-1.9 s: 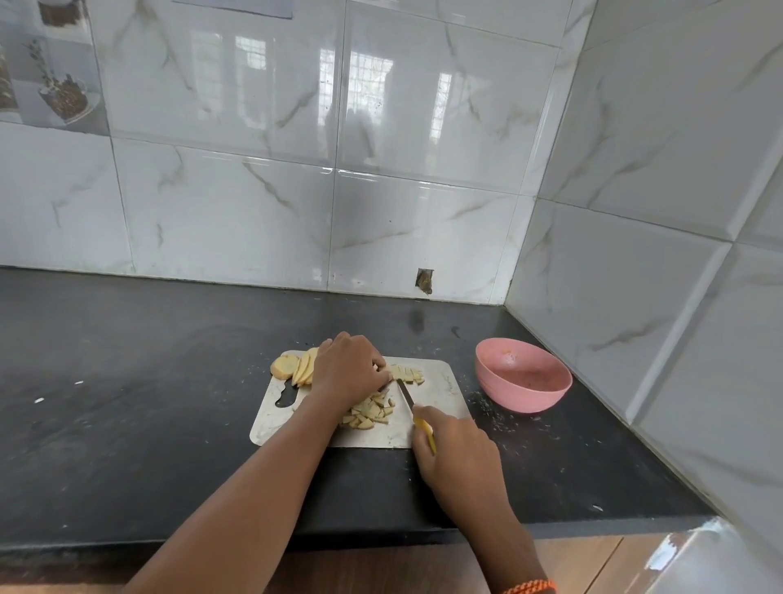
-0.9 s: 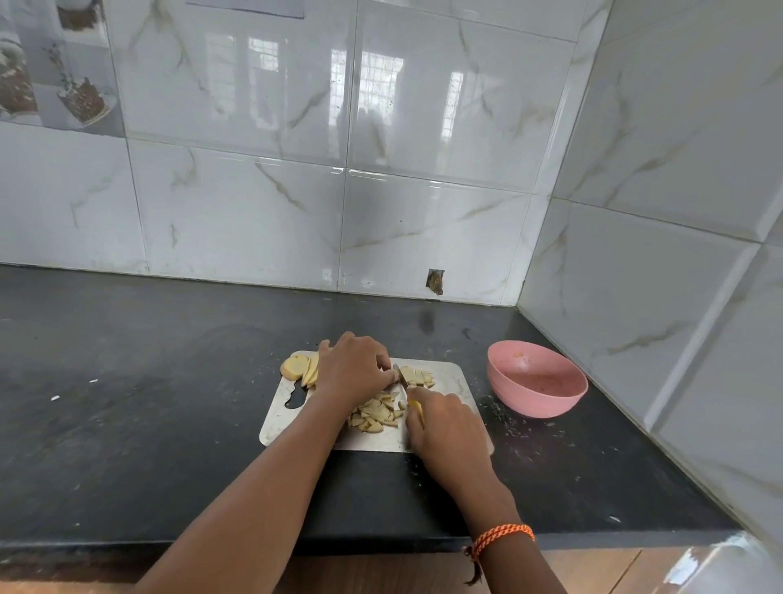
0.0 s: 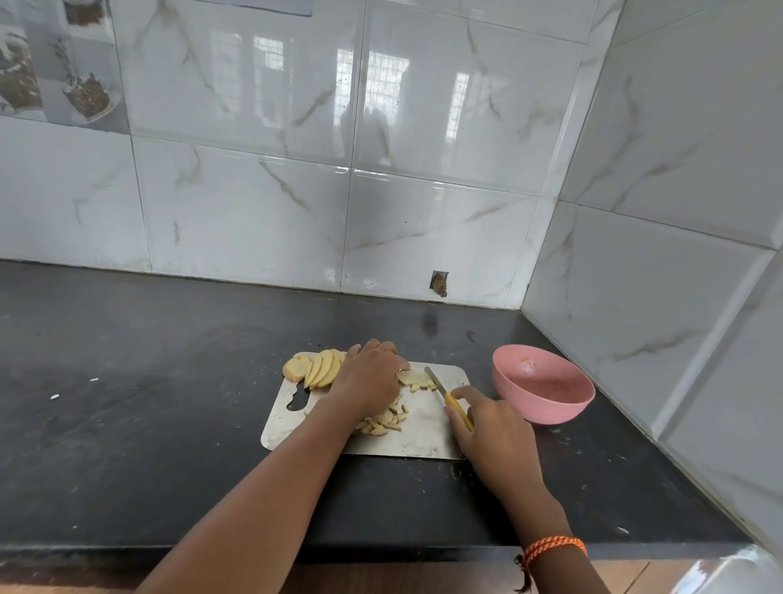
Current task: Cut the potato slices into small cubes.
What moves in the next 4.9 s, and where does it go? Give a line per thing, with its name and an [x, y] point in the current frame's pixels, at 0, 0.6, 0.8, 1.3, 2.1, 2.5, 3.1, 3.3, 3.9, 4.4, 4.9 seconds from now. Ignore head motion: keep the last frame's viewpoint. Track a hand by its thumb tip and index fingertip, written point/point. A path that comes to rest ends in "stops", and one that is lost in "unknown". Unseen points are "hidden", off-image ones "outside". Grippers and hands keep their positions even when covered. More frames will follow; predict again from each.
yellow-handled knife: [449, 398] [447, 393] [429, 398] [445, 424] [425, 395] [421, 396] [419, 396] [420, 395] [430, 394] [431, 396] [441, 390]
small bunch of cut potato pieces: [414, 380] [397, 399] [394, 398] [392, 401] hidden hidden hidden hidden hidden hidden hidden
small stack of potato slices: [297, 367] [297, 367] [297, 367] [297, 367] [297, 367] [297, 367] [297, 367] [297, 367] [298, 365] [298, 363] [338, 345]
left hand: [390, 372]/[409, 366] [376, 358]/[395, 372] [372, 355]/[390, 362] [373, 366]/[387, 389] [385, 374]/[404, 357] [390, 369]/[392, 361] [387, 351]/[390, 359] [381, 373]/[384, 359] [291, 342]/[316, 338] [301, 365]/[308, 343] [338, 333]/[343, 325]
right hand: [451, 402]/[453, 389] [447, 396]/[448, 385] [431, 401]/[432, 389] [446, 430]/[445, 412] [433, 400]/[431, 379] [429, 399]/[425, 380] [428, 401]/[424, 379] [430, 400]/[426, 379] [436, 397]/[434, 379] [435, 398]/[435, 383] [446, 392]/[446, 377]

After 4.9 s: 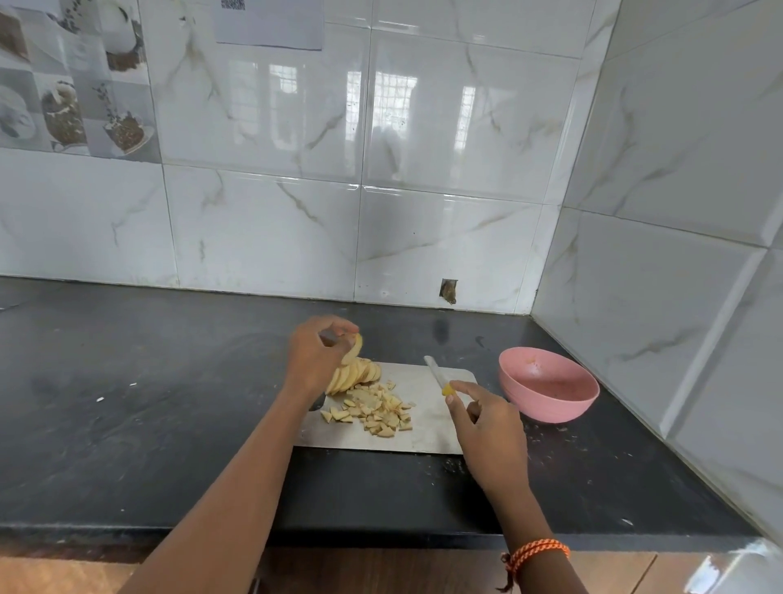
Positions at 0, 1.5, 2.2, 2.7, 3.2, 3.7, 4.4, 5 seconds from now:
yellow-handled knife: [448, 389] [443, 394] [429, 394] [441, 428] [433, 392] [426, 394] [439, 390] [425, 397]
small stack of potato slices: [351, 349] [420, 383] [419, 386] [419, 383] [416, 380] [418, 382] [424, 382] [417, 381]
left hand: [351, 338]/[355, 330] [425, 385]/[415, 374] [423, 383]/[415, 381] [415, 380]/[401, 393] [415, 378]/[406, 379] [416, 381]/[411, 381] [415, 383]/[410, 378] [408, 381]/[407, 384]
right hand: [453, 391]/[453, 377] [447, 401]/[447, 403] [434, 407]/[432, 403] [445, 436]/[442, 433] [437, 396]/[429, 386] [431, 403]/[430, 403] [443, 397]/[436, 377] [430, 401]/[424, 392]

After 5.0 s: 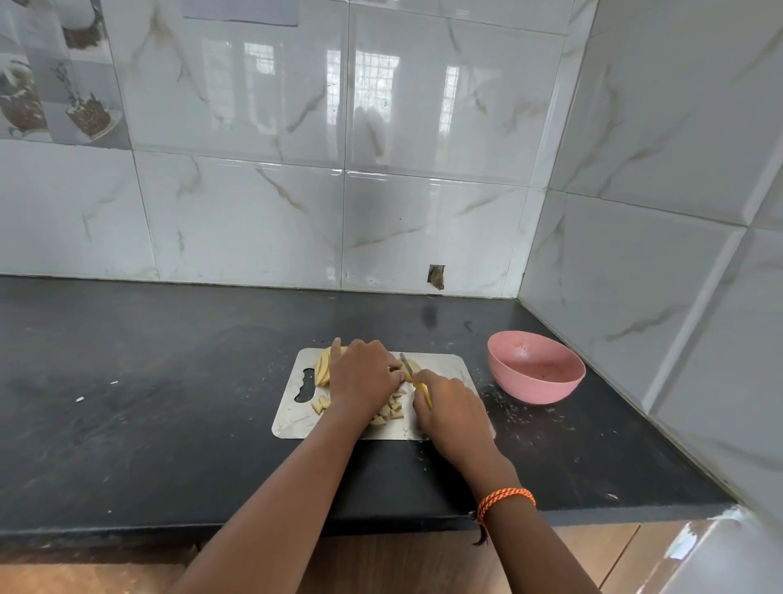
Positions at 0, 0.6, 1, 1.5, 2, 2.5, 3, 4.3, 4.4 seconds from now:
yellow-handled knife: [416, 383] [434, 410] [435, 410] [421, 386] [415, 381] [412, 385] [416, 389] [419, 374] [414, 376]
left hand: [399, 368]/[397, 371] [399, 367]/[393, 369] [399, 367]/[391, 368] [399, 368]/[392, 369] [386, 362]/[388, 375] [395, 362]/[391, 375] [398, 367]/[400, 372] [389, 357]/[391, 369] [386, 357]/[390, 370]
right hand: [421, 387]/[415, 379] [434, 412]/[430, 402] [435, 414]/[432, 401] [421, 391]/[417, 383] [418, 385]/[412, 370] [417, 389]/[410, 381] [416, 388]/[412, 383] [423, 380]/[414, 366] [419, 381]/[410, 366]

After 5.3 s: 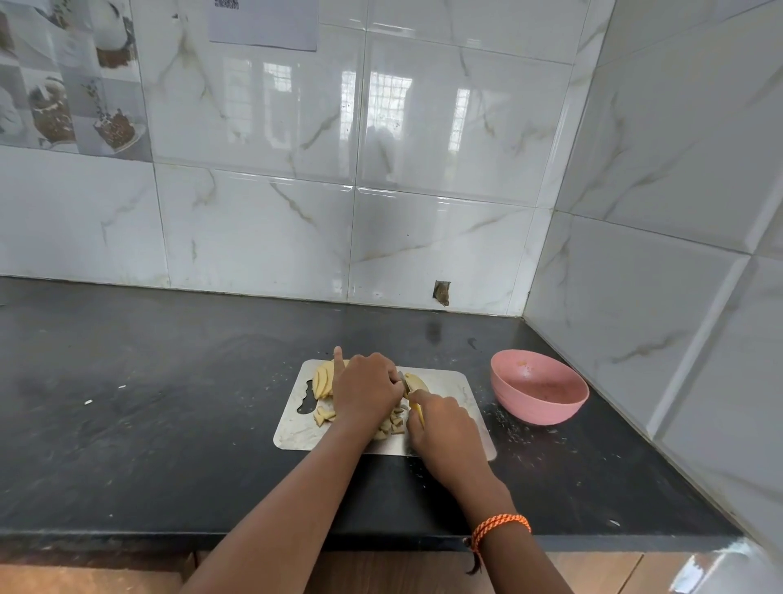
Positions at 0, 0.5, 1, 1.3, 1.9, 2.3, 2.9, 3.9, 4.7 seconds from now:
yellow-handled knife: [414, 402] [430, 424] [457, 395] [461, 397] [458, 396] [454, 398] [450, 397] [449, 429] [434, 397]
left hand: [394, 378]/[391, 393] [393, 380]/[393, 392] [399, 375]/[403, 386] [402, 382]/[432, 370] [426, 381]/[398, 388] [417, 381]/[411, 372] [421, 377]/[415, 368] [417, 379]/[397, 391] [418, 382]/[405, 390]
right hand: [417, 405]/[410, 397] [433, 428]/[426, 411] [461, 398]/[456, 387] [465, 399]/[458, 393] [461, 398]/[458, 385] [457, 399]/[458, 385] [453, 402]/[448, 388] [449, 433]/[446, 421] [438, 405]/[430, 388]

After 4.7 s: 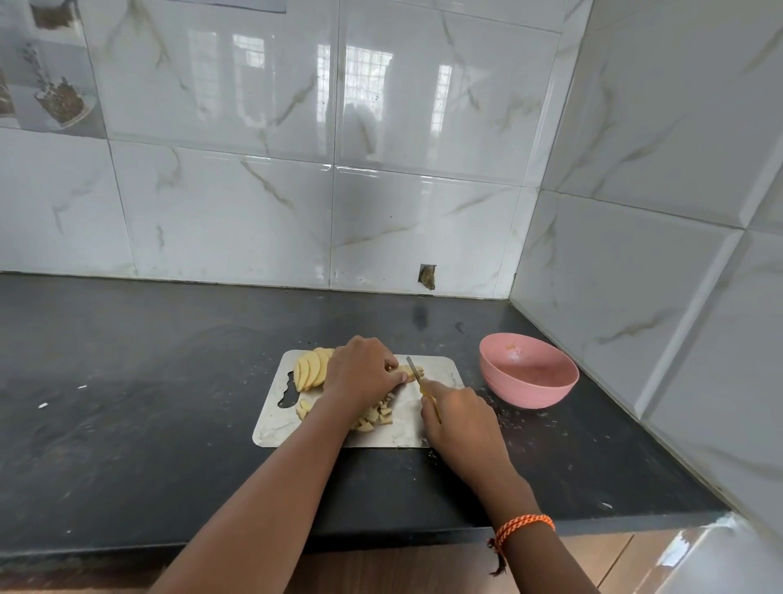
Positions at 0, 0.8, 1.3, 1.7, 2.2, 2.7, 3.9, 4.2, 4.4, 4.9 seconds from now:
yellow-handled knife: [422, 385] [420, 389] [429, 387] [418, 389] [417, 395] [427, 392] [423, 409] [413, 390] [407, 389] [407, 396]
left hand: [405, 370]/[392, 378] [406, 368]/[394, 374] [401, 365]/[393, 366] [398, 368]/[390, 369] [401, 369]/[390, 374] [400, 365]/[392, 370] [399, 368]/[390, 370] [367, 363]/[375, 372] [371, 365]/[378, 373] [392, 370]/[383, 376]
right hand: [426, 393]/[418, 375] [422, 397]/[416, 382] [436, 399]/[427, 371] [421, 393]/[412, 372] [419, 398]/[413, 381] [431, 403]/[424, 377] [424, 410]/[419, 390] [416, 397]/[410, 375] [410, 394]/[403, 374] [408, 396]/[403, 379]

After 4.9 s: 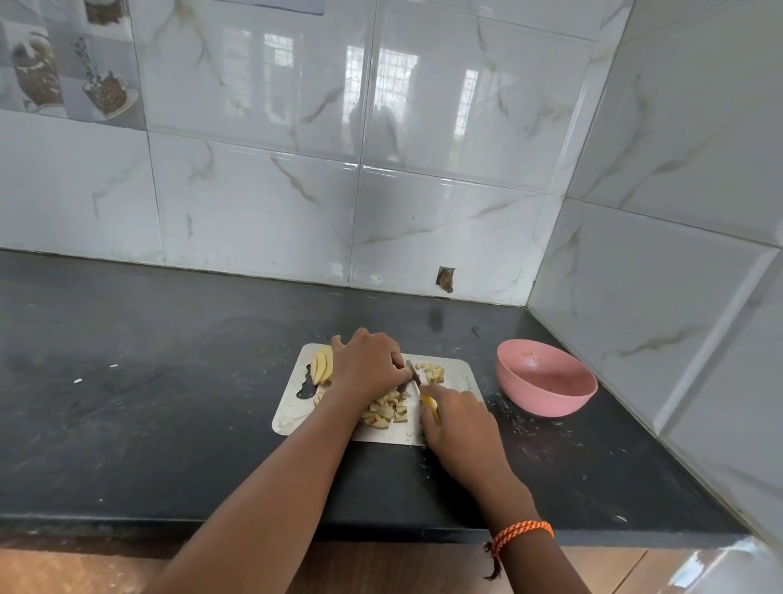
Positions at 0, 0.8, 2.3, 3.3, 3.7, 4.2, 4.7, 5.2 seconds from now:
yellow-handled knife: [423, 396] [422, 389] [454, 389] [451, 401] [424, 406] [445, 386] [437, 385] [448, 375]
small stack of potato slices: [425, 372] [419, 372] [421, 373] [408, 395] [393, 391] hidden hidden hidden
left hand: [408, 369]/[399, 375] [382, 362]/[390, 371] [389, 362]/[406, 363] [382, 364]/[411, 383] [375, 359]/[399, 375] [375, 362]/[399, 379] [411, 351]/[406, 354] [377, 330]/[379, 335]
right hand: [424, 396]/[420, 379] [425, 394]/[418, 372] [457, 393]/[455, 379] [454, 406]/[452, 387] [430, 412]/[426, 389] [453, 398]/[449, 374] [449, 394]/[442, 371] [457, 390]/[459, 392]

